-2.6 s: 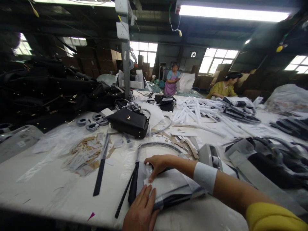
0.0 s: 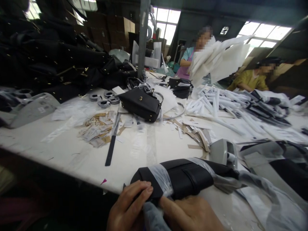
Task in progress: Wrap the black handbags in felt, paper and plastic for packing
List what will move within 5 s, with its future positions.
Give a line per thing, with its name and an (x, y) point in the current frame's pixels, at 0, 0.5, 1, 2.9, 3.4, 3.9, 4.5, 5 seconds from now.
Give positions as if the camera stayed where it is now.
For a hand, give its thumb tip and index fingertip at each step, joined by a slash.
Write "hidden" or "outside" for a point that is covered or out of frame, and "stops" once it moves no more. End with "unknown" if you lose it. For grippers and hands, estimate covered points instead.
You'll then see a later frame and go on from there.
black handbag with wrapped handle: (177, 183) (178, 173) (179, 165) hidden hidden (182, 168) stops

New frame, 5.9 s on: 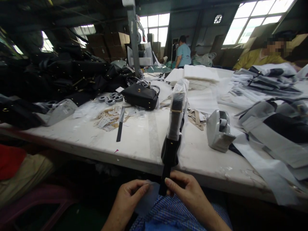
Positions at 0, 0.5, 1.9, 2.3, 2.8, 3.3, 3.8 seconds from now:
black handbag with wrapped handle: (175, 127) (179, 128) (174, 127) (172, 124) (169, 123) (170, 123) (178, 124)
small clear plastic sleeve: (147, 198) (151, 197) (163, 172) (163, 168) (161, 166) (160, 164) (166, 163)
left hand: (149, 184)/(151, 185) (149, 192)/(148, 193) (163, 149)/(162, 147) (161, 147)/(160, 142) (162, 153)/(159, 149) (165, 154)/(162, 148) (170, 158)/(168, 153)
right hand: (165, 179)/(164, 185) (162, 180)/(161, 189) (172, 161)/(168, 156) (168, 153)/(165, 156) (164, 146)/(163, 156) (166, 147)/(165, 158) (172, 150)/(172, 161)

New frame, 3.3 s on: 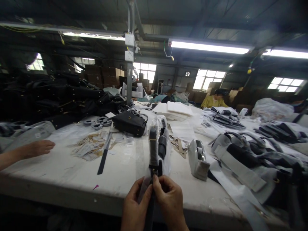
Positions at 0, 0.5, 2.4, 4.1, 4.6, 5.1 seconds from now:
black handbag with wrapped handle: (157, 151) (165, 153) (162, 153) hidden hidden (161, 159)
small clear plastic sleeve: (148, 198) (154, 196) (154, 193) hidden hidden (154, 190)
piece of clear tape: hidden hidden hidden (207, 156) (206, 170) (203, 175)
left hand: (153, 184)/(150, 179) (158, 188)/(155, 184) (163, 191)/(157, 187) unknown
right hand: (154, 177)/(153, 190) (160, 179)/(159, 193) (160, 179)/(158, 188) (208, 154)/(205, 156) (208, 169)/(203, 172) (203, 175)/(201, 177)

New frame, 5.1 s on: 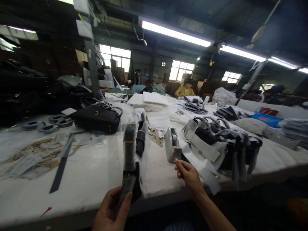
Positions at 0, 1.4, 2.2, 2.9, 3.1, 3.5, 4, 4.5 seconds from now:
small clear plastic sleeve: (125, 192) (121, 201) (124, 198) (120, 198) (121, 197) (120, 200) (122, 197) (121, 197)
piece of clear tape: (176, 160) (128, 182) (131, 187) (128, 185) hidden hidden hidden hidden
left hand: (131, 193)/(125, 188) (128, 195)/(124, 183) (128, 197)/(127, 184) (126, 198)/(125, 182) (123, 196)/(113, 175) (122, 199)/(110, 178) (123, 201)/(121, 193) (122, 201)/(120, 197)
right hand: (176, 160)/(174, 162) (127, 183)/(135, 194) (127, 191)/(128, 199) (123, 192)/(120, 203) (128, 196)/(125, 209) (113, 185)/(105, 189) (119, 179)/(106, 191) (112, 186)/(109, 192)

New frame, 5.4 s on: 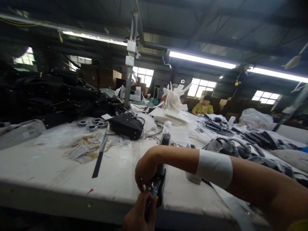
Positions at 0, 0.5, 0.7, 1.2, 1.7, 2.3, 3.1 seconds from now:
black handbag with wrapped handle: (161, 164) (161, 164) (161, 164) (159, 162) (159, 162) (158, 159) (154, 161)
small clear plastic sleeve: (153, 192) (153, 191) (153, 192) (147, 198) (149, 193) (152, 190) (142, 175)
right hand: (148, 185)/(148, 193) (149, 188)/(150, 193) (149, 186)/(150, 192) (150, 182)/(146, 185) (167, 195)/(157, 191) (155, 188)/(156, 199) (164, 129)/(165, 129)

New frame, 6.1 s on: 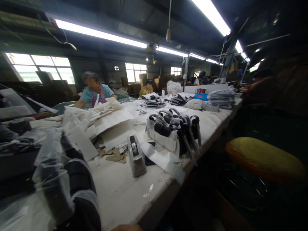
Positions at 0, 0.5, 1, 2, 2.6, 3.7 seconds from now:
long white wrapping strip: (163, 162) (163, 162) (165, 162) (160, 149) (160, 150) (154, 153)

